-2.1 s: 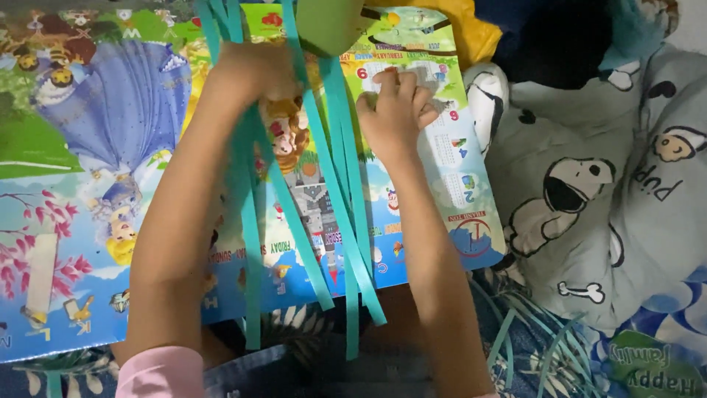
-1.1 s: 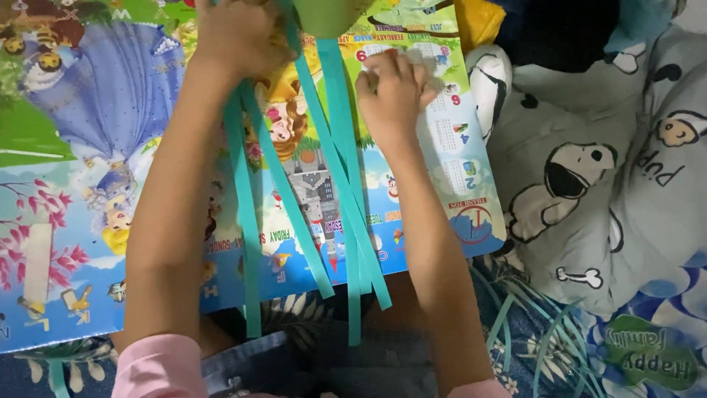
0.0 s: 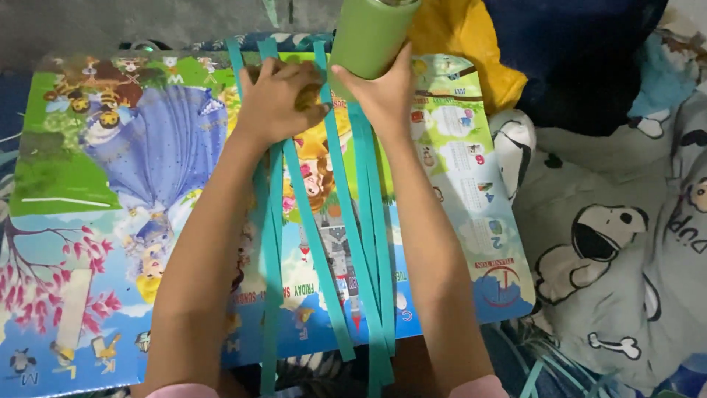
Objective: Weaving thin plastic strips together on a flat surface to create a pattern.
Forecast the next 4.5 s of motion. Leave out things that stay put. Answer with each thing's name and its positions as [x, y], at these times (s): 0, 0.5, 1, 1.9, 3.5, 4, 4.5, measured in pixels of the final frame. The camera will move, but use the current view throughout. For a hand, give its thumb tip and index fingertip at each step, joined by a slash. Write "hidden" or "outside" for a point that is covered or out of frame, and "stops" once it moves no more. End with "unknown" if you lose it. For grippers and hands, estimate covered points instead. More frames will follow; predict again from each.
green bottle: [371, 35] [348, 40] [362, 46] [360, 55] [348, 66] [359, 68] [356, 70]
bunch of teal plastic strips: [271, 216] [274, 207] [280, 205] [274, 204] [279, 188] [277, 179] [274, 167]
teal plastic strip: [303, 201] [302, 204] [302, 202] [303, 203] [313, 203] [318, 201] [324, 199]
teal plastic strip: [345, 199] [342, 197] [342, 196] [360, 200] stops
left hand: [324, 110]/[321, 84] [324, 105]/[311, 99] [335, 106]/[304, 68] [338, 114]/[313, 70] [293, 85]/[284, 67] unknown

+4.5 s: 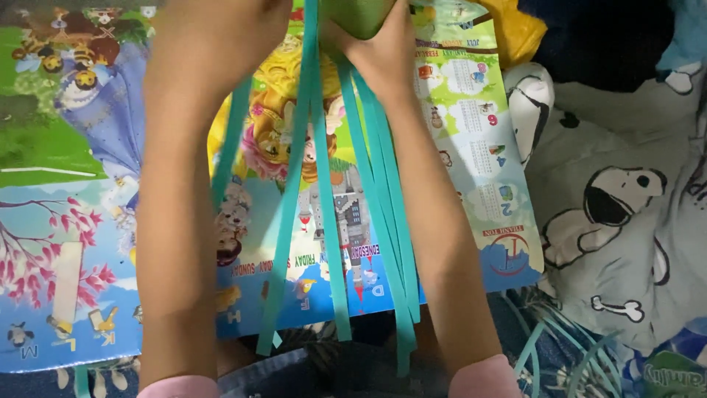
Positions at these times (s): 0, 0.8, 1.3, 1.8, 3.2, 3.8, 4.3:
bunch of teal plastic strips: [265, 138] [295, 170] [281, 162] [220, 179] [203, 145] stops
teal plastic strip: [324, 171] [327, 168] [309, 166] [276, 158] [339, 149] [354, 152] [365, 177]
left hand: outside/[258, 7] [288, 80]/[282, 76] [270, 66]/[264, 71] [203, 90]/[206, 94] [272, 96]/[291, 107] [294, 101]/[340, 96] [300, 101]/[352, 113]
right hand: [325, 26]/outside [327, 28]/outside [327, 29]/outside [330, 31]/outside [335, 24]/outside [340, 20]/outside [331, 25]/outside

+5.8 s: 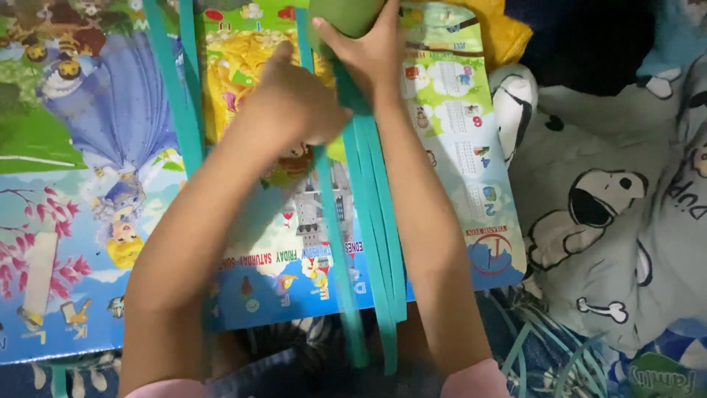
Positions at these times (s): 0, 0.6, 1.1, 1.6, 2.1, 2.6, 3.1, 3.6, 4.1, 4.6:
green bottle: [347, 17] [357, 2] [360, 5] [351, 10] [432, 14] [453, 8] [458, 4] [457, 12] [448, 24] [448, 24]
teal plastic strip: [328, 193] [348, 182] [350, 183] [350, 181] [345, 180] [345, 184] [337, 181] [331, 173] [335, 175] [337, 168]
left hand: [332, 104]/[310, 133] [327, 115]/[292, 115] [321, 71]/[318, 70] [327, 82]/[308, 65] [337, 83]/[349, 40] [348, 99]/[362, 77] [330, 68]/[322, 25] [310, 44]/[303, 24] [308, 59]/[309, 31] [301, 46]/[292, 20]
right hand: [318, 24]/outside [327, 15]/outside [333, 15]/outside [319, 24]/outside [385, 0]/outside [410, 29]/[494, 2] [409, 33]/[485, 13] [421, 26]/[521, 9] [325, 75]/[326, 46] [322, 96]/[324, 67]

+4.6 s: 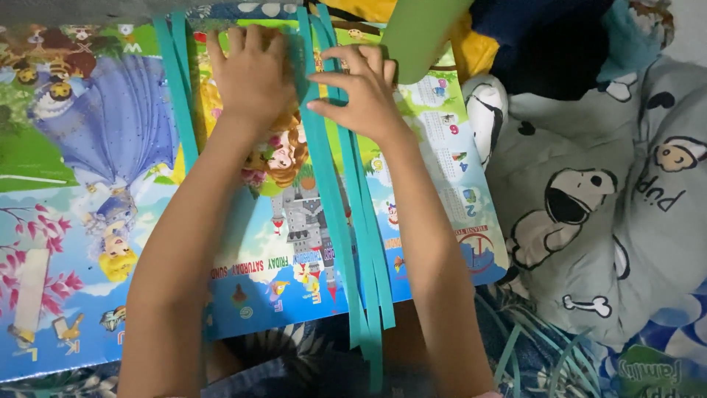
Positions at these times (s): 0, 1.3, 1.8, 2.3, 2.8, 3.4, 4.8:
teal plastic strip: [325, 177] [298, 168] [303, 146] [298, 142] [314, 147] [273, 132] [324, 151]
left hand: [286, 63]/[277, 39] [270, 8]/[269, 15] [284, 86]/[261, 92] [301, 106]/[294, 88] [309, 65]/[276, 39] [293, 87]/[280, 81] [315, 89]/[324, 50]
right hand: [308, 108]/[308, 81] [318, 84]/[315, 68] [323, 82]/[319, 59] [322, 83]/[319, 59] [323, 84]/[319, 62] [324, 84]/[321, 61] [327, 81]/[325, 59]

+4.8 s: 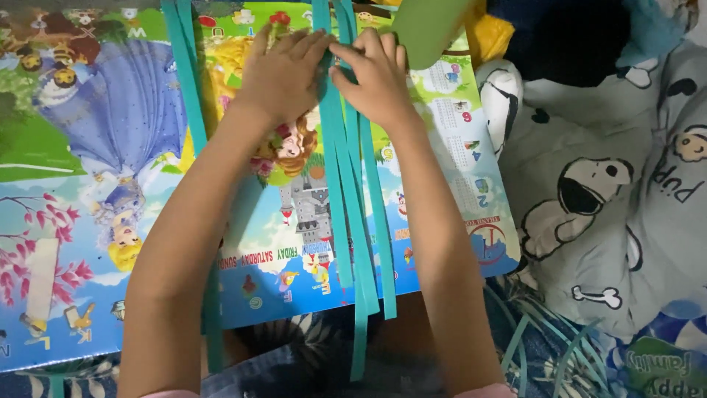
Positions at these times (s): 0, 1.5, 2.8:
left hand: [320, 76]/[330, 34] [315, 70]/[317, 39] [321, 80]/[332, 49]
right hand: [333, 68]/[331, 45] [331, 62]/[326, 29] [350, 74]/[334, 52]

